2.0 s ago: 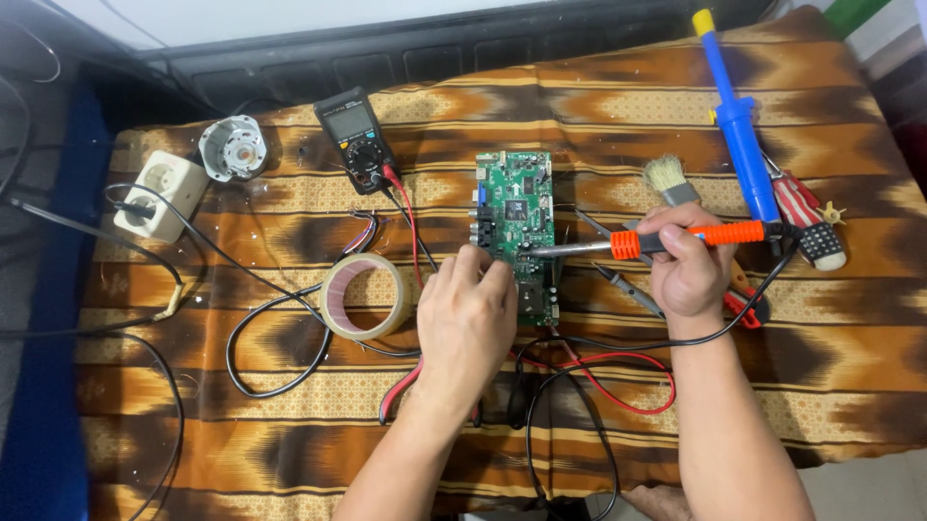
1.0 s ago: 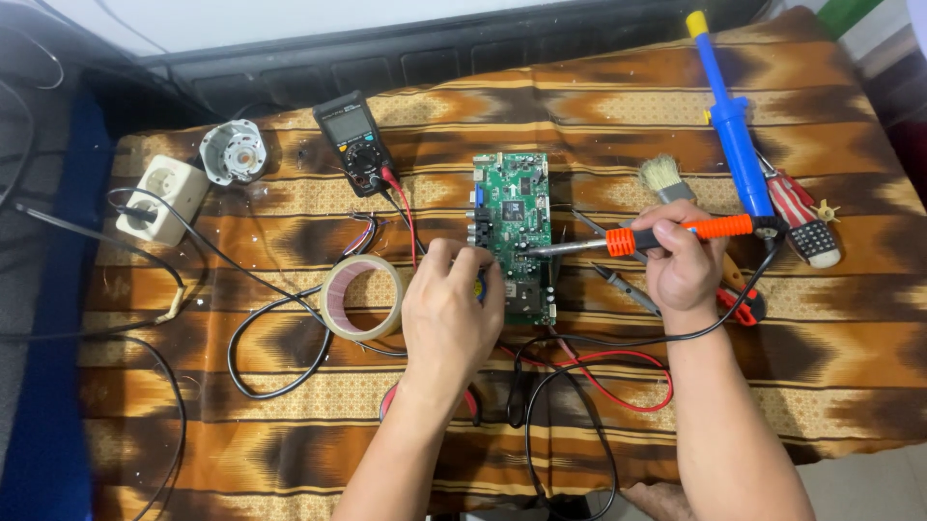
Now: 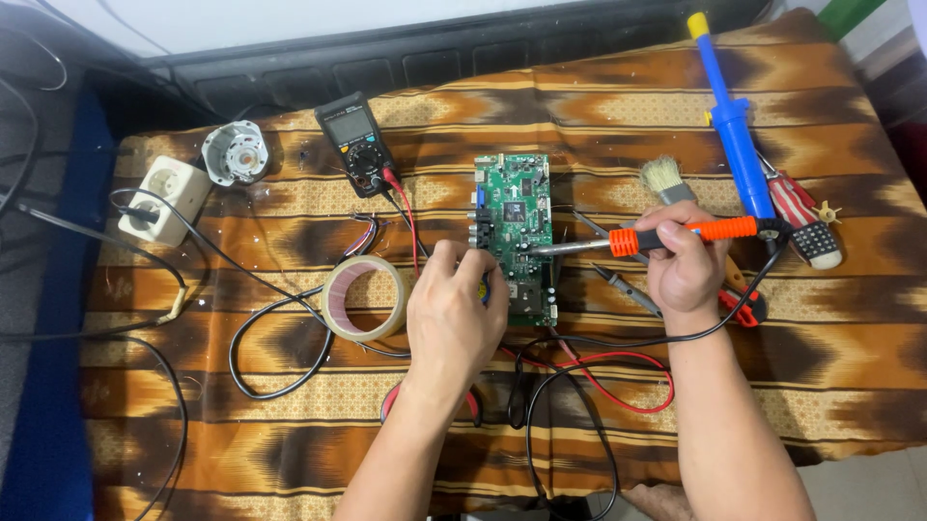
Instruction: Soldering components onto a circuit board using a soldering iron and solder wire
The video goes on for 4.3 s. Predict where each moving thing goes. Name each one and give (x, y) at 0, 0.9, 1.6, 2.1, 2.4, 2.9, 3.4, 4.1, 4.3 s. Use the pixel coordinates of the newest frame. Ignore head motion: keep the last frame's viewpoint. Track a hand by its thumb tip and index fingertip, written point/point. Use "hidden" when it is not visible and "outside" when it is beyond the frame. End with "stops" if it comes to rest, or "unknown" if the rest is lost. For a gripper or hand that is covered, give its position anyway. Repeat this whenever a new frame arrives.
left hand: (491, 273)/(488, 270) (505, 282)/(500, 282) (507, 285)/(501, 281) (502, 282)/(497, 279) (502, 282)/(497, 279) (503, 282)/(498, 279) (505, 280)/(501, 278) stops

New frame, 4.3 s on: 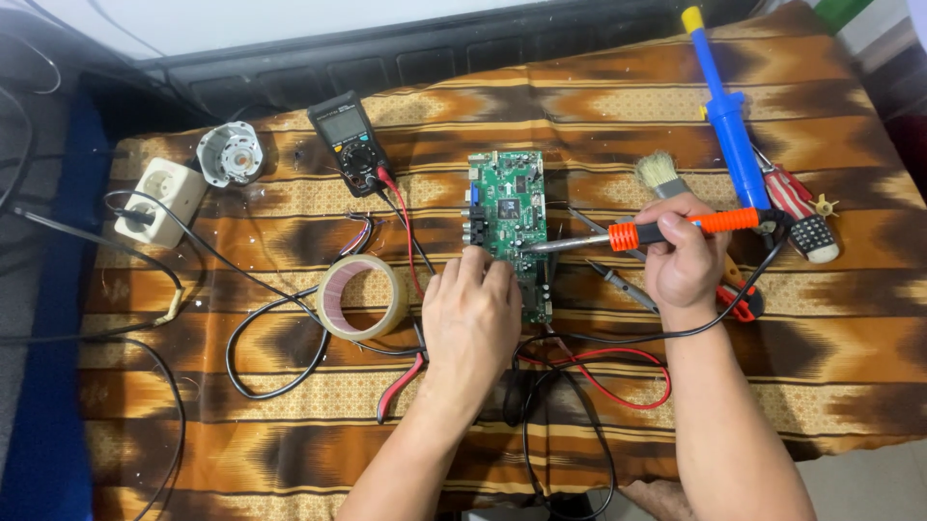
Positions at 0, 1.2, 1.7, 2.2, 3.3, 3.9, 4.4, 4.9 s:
left hand: (506, 279)/(502, 277) (476, 261)/(474, 257) (481, 262)/(478, 258) stops

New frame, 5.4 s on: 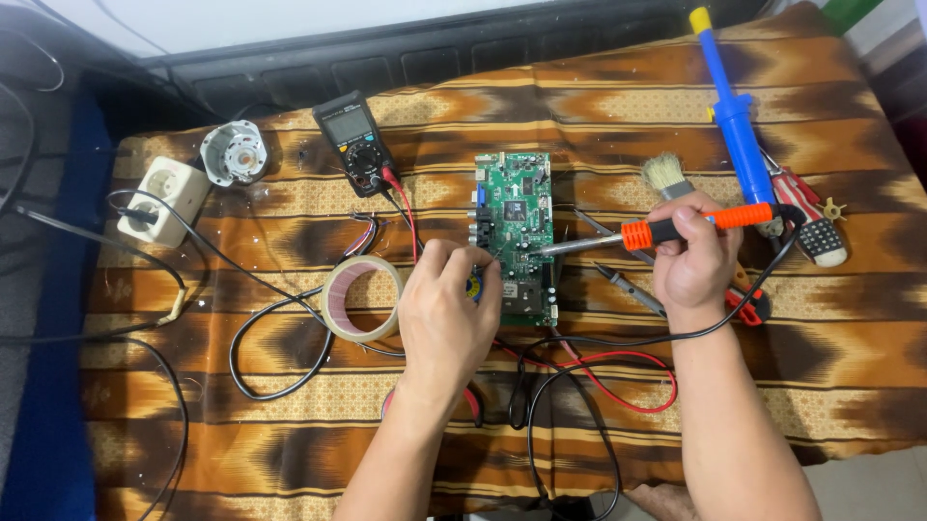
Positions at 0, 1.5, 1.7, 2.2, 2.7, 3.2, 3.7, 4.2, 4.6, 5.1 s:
left hand: (488, 266)/(486, 262) (489, 267)/(487, 263) (490, 267)/(488, 263) (490, 267)/(488, 263) (490, 267)/(488, 263) (490, 266)/(488, 264) (498, 272)/(493, 268) (511, 283)/(507, 280) stops

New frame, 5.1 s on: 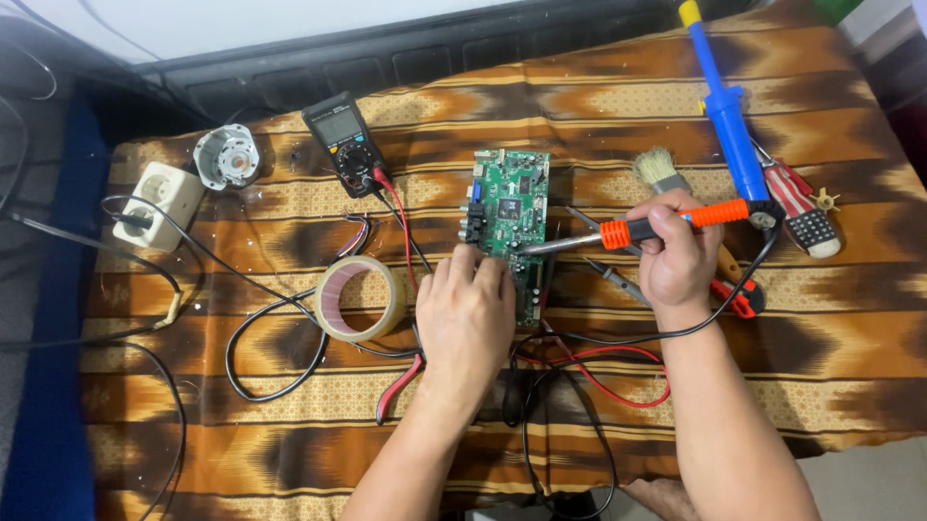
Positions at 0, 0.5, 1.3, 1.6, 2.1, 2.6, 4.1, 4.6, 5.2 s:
orange and black soldering iron: (640, 229) (638, 231) (637, 231) (638, 232) (662, 225) (636, 191) (573, 246) (615, 230) (673, 214)
blue solder wire spool: hidden hidden hidden hidden (429, 274) (432, 292) (489, 341) (490, 333) (417, 291)
left hand: (503, 275)/(497, 273) (499, 275)/(494, 274) (501, 273)/(495, 274) (501, 275)/(497, 272) (449, 253)/(446, 248) (467, 268)/(459, 262) (523, 302)/(525, 286) (508, 287)/(515, 298) (451, 268)/(452, 260)
right hand: (654, 209)/(634, 211) (652, 212)/(631, 213) (652, 213)/(630, 213) (652, 213)/(632, 213) (682, 207)/(656, 212) (634, 223)/(637, 186) (561, 259)/(561, 251) (593, 238)/(609, 232) (709, 193)/(670, 209)

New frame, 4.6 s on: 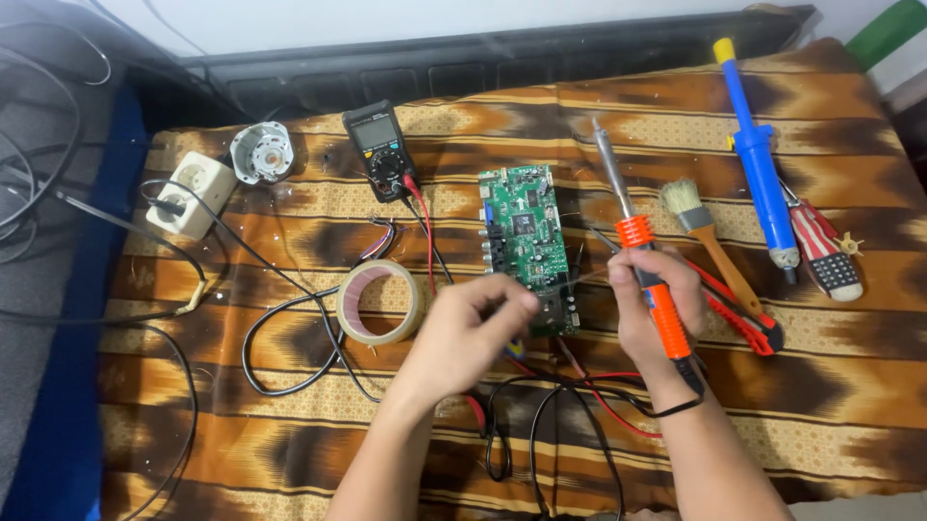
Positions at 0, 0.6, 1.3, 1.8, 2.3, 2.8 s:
orange and black soldering iron: (640, 255) (695, 244) (671, 251) stops
blue solder wire spool: (511, 346) (442, 298) (452, 300) stops
left hand: (533, 302)/(538, 313) (477, 279)/(477, 271) (480, 292)/(482, 285) stops
right hand: (618, 261)/(634, 256) (732, 226)/(693, 239) (694, 227)/(674, 241) (690, 224)/(668, 239) (690, 219)/(670, 237) (685, 218)/(661, 236)

